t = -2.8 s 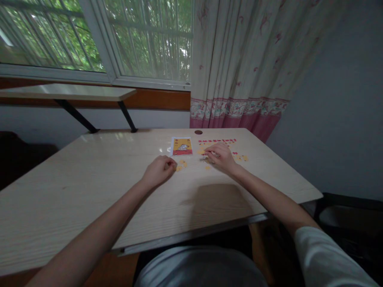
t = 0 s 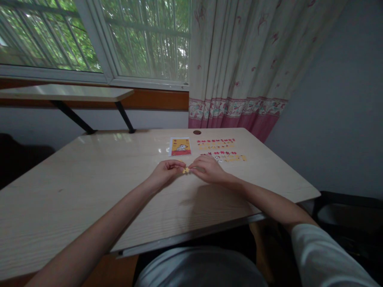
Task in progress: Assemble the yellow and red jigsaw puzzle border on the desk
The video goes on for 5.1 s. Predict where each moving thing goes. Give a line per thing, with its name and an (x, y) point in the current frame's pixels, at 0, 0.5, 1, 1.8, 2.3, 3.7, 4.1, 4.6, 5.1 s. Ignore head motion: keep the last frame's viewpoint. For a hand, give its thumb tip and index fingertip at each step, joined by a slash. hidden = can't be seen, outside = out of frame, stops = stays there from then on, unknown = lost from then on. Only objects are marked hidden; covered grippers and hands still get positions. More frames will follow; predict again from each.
yellow puzzle piece: (186, 170) (189, 164) (209, 145) (214, 167) stops
yellow puzzle piece: hidden hidden hidden hidden hidden (190, 167) (216, 146) (216, 148) (219, 158)
left hand: (186, 169)/(186, 167) (184, 167)/(182, 164) (175, 163)/(176, 164) (171, 165)/(174, 165) (177, 168)/(178, 167) (187, 170)/(185, 168) (177, 168)/(178, 167) (175, 167)/(176, 166) (176, 167)/(178, 163)
right hand: (190, 170)/(189, 169) (194, 164)/(194, 164) (215, 146)/(213, 147) (223, 166)/(220, 168) (219, 164)/(219, 167) (195, 167)/(195, 167) (220, 147)/(218, 148) (220, 149)/(219, 150) (223, 158)/(223, 160)

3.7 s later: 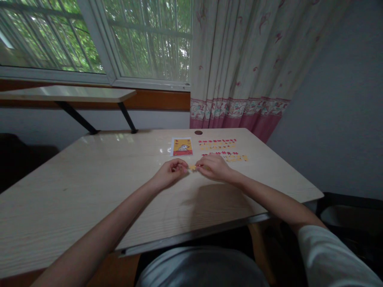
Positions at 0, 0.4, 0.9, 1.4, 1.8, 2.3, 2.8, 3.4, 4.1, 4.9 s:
yellow puzzle piece: (192, 167) (218, 147) (217, 148) (221, 158) (225, 166) stops
yellow puzzle piece: hidden hidden hidden hidden hidden hidden hidden (176, 169) (178, 169) (193, 172)
left hand: (189, 170)/(187, 168) (178, 168)/(180, 167) (177, 167)/(178, 166) (178, 167)/(180, 163) (178, 167)/(178, 164) (179, 166)/(178, 164) (177, 169)/(174, 167) (176, 170)/(175, 168) (178, 170)/(180, 169) (194, 173)/(190, 170)
right hand: (197, 167)/(197, 167) (221, 147)/(220, 148) (222, 149)/(221, 150) (224, 158)/(224, 160) (230, 166)/(228, 167) (228, 165)/(228, 167) (226, 166)/(224, 168) (222, 164)/(222, 166) (219, 164)/(218, 165) (196, 173)/(195, 171)

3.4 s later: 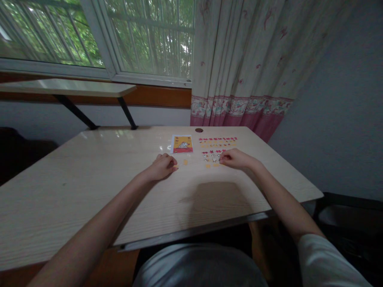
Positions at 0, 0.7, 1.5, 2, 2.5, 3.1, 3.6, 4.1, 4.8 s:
yellow puzzle piece: (176, 167) (178, 166) (194, 170) (212, 149) (212, 151) (228, 161) (230, 164) (230, 164) hidden
left hand: (176, 167)/(175, 166) (178, 167)/(179, 167) (194, 171)/(190, 168) (183, 164)/(184, 164) (184, 168)/(186, 163) (183, 165)/(179, 166) (178, 165)/(182, 165) (182, 167)/(178, 167) (179, 168)/(179, 168)
right hand: (222, 162)/(222, 164) (219, 162)/(218, 164) (196, 170)/(195, 169) (215, 151)/(213, 152) (216, 152)/(214, 152) (234, 161)/(232, 163) (237, 164)/(235, 166) (235, 163)/(234, 165) (215, 167)/(214, 170)

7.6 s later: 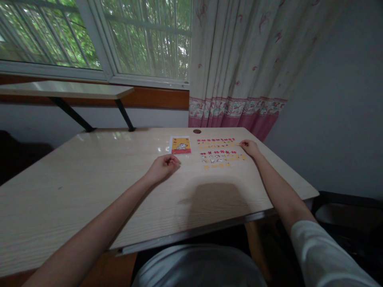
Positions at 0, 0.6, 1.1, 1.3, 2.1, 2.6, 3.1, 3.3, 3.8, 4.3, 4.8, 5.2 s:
yellow and red puzzle picture card: (181, 145) (181, 145) (181, 145) (181, 145) (184, 150) (187, 163) (185, 166) (185, 166) (185, 166) (185, 166) (186, 164) (184, 161)
right hand: (241, 145)/(240, 145) (238, 145)/(236, 144) (239, 146)/(237, 145) (239, 145)/(237, 145) (211, 156)/(209, 154) (199, 176)/(193, 169) (200, 179)/(192, 171) (200, 179)/(193, 171) (200, 179)/(193, 171) (200, 180)/(193, 171) (201, 176)/(194, 168) (217, 159)/(215, 159)

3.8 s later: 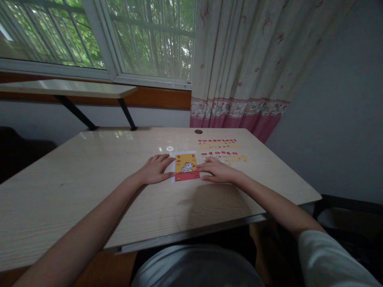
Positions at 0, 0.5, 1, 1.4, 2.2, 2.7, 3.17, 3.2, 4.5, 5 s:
yellow and red puzzle picture card: (187, 166) (187, 166) (187, 164) (185, 161) (186, 159) (185, 155) (185, 154) (185, 154) (183, 149) (183, 148)
left hand: (175, 173)/(174, 159) (175, 173)/(174, 160) (176, 178)/(177, 171) (174, 172)/(175, 170) (176, 171)/(176, 172) (177, 170)/(177, 169) (176, 169)/(176, 168) (176, 169)/(176, 168) (174, 166)/(176, 161) (174, 166)/(176, 160)
right hand: (201, 179)/(194, 171) (201, 180)/(194, 171) (202, 177)/(195, 169) (218, 159)/(217, 160) (226, 155)/(226, 157) (237, 150)/(236, 152) (241, 148)/(239, 147) (241, 148)/(239, 147) (229, 150)/(226, 149) (224, 148)/(221, 148)

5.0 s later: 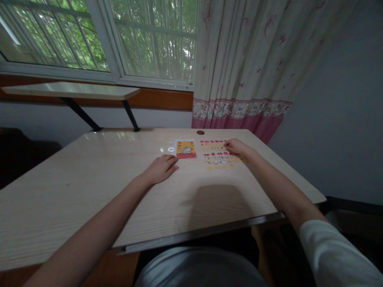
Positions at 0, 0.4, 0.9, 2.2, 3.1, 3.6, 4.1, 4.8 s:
yellow puzzle piece with red mark: (226, 147) (226, 147) hidden (192, 164) stops
left hand: (177, 166)/(179, 161) (177, 166)/(179, 161) (178, 167)/(179, 160) (190, 165)/(189, 168) (192, 167)/(190, 170) (189, 168)/(188, 170) (189, 166)/(188, 169) (188, 164)/(186, 167)

